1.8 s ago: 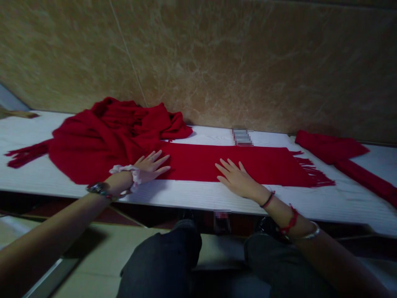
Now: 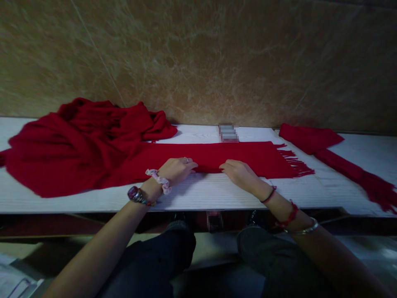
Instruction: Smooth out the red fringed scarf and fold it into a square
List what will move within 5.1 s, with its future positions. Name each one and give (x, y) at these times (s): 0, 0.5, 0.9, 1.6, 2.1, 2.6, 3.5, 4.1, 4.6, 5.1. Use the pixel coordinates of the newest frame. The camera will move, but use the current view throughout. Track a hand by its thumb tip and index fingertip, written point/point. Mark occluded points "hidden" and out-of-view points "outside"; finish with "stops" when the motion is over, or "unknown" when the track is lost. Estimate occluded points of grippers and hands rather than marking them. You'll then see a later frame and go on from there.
red fringed scarf: (181, 151) (183, 154) (183, 155) (180, 157) (175, 156) (174, 152) (203, 161) stops
left hand: (194, 170)/(196, 168) (194, 173)/(197, 171) (191, 176)/(198, 175) (207, 175)/(214, 166) (205, 167)/(211, 159) (210, 160)/(216, 153) (197, 152)/(197, 145) (198, 156)/(199, 147) (199, 157)/(199, 148) unknown
right hand: (222, 171)/(219, 170) (221, 171)/(222, 175) (221, 175)/(221, 178) (221, 178)/(218, 179) (221, 178)/(219, 180) (222, 177)/(215, 176) (251, 156)/(251, 148) (246, 149)/(246, 141) (220, 162)/(217, 149) (239, 164)/(238, 153)

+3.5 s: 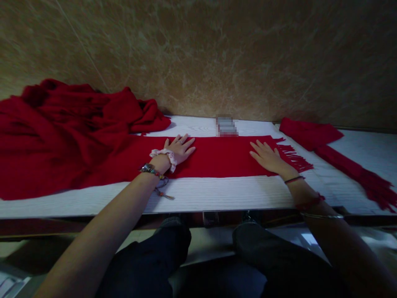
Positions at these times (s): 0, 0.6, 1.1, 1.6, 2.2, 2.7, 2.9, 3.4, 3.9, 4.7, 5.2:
red fringed scarf: (198, 157) (200, 158) (199, 157) (201, 158) (200, 157) (199, 157) (200, 157) (199, 158) (191, 163) (188, 159) (185, 159)
right hand: (250, 152)/(250, 143) (245, 144)/(245, 136) (218, 159)/(215, 144) (238, 161)/(237, 149) (251, 151)/(247, 143) (247, 144)/(245, 136) (253, 143)/(253, 137) (221, 170)/(216, 154) (215, 176)/(206, 173) (208, 174)/(207, 178) (205, 175)/(204, 178)

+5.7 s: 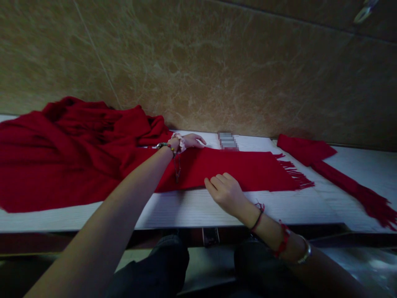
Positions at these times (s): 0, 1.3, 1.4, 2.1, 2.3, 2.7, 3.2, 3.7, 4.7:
red fringed scarf: (189, 169) (194, 162) (194, 163) (190, 171) (189, 172) (191, 171) (190, 171) (187, 172) (186, 172)
right hand: (209, 183)/(207, 183) (299, 182)/(288, 173) (299, 182)/(288, 174) (301, 182)/(288, 174) (299, 185)/(287, 177) (291, 167)/(281, 160) (270, 161)/(265, 154) (268, 154)/(264, 149) (276, 153)/(273, 153)

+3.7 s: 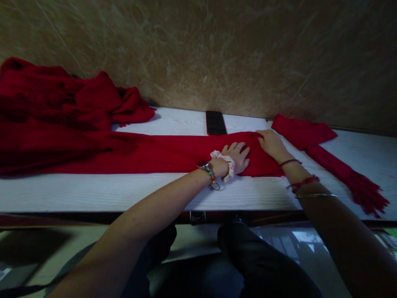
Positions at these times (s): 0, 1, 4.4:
right hand: (258, 137)/(255, 131) (265, 136)/(264, 135) (268, 143)/(270, 134)

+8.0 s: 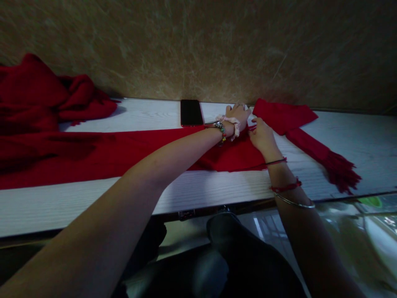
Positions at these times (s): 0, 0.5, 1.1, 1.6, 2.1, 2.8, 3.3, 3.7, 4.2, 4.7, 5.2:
red fringed scarf: (140, 147) (135, 148) (137, 148) (135, 151) (136, 153) (133, 153) (137, 154) stops
left hand: (245, 122)/(248, 119) (242, 138)/(246, 130) (242, 140)/(247, 131) (241, 139)/(246, 131) (239, 138)/(245, 130) (235, 143)/(239, 134) (234, 146)/(232, 131) (234, 148)/(223, 129) (234, 150)/(220, 128) stops
right hand: (251, 133)/(250, 122) (253, 140)/(249, 135) (262, 150)/(250, 140) (248, 148)/(247, 137) (245, 146)/(243, 135) (244, 146)/(243, 136) (240, 137)/(236, 127) (243, 135)/(241, 127) (242, 136)/(240, 128) (244, 136)/(246, 127) (247, 140)/(245, 130)

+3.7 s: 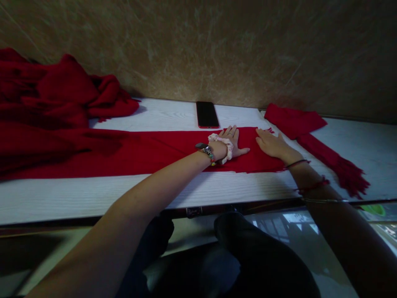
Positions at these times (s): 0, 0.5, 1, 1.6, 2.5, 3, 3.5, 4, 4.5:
red fringed scarf: (155, 151) (154, 151) (155, 151) (155, 152) (155, 151) (156, 152) (151, 152) (187, 153) (170, 153)
left hand: (249, 150)/(237, 131) (248, 151)/(234, 130) (242, 150)/(234, 130) (245, 151)/(234, 131) (248, 151)/(234, 129) (247, 151)/(235, 129) (223, 159)/(218, 142) (178, 164)/(188, 145) (146, 158)/(156, 157)
right hand: (256, 137)/(254, 130) (256, 139)/(253, 131) (257, 138)/(258, 130) (261, 143)/(258, 132) (263, 146)/(260, 133) (266, 145)/(264, 132) (253, 136)/(255, 127) (217, 153)/(214, 143) (203, 168)/(196, 164)

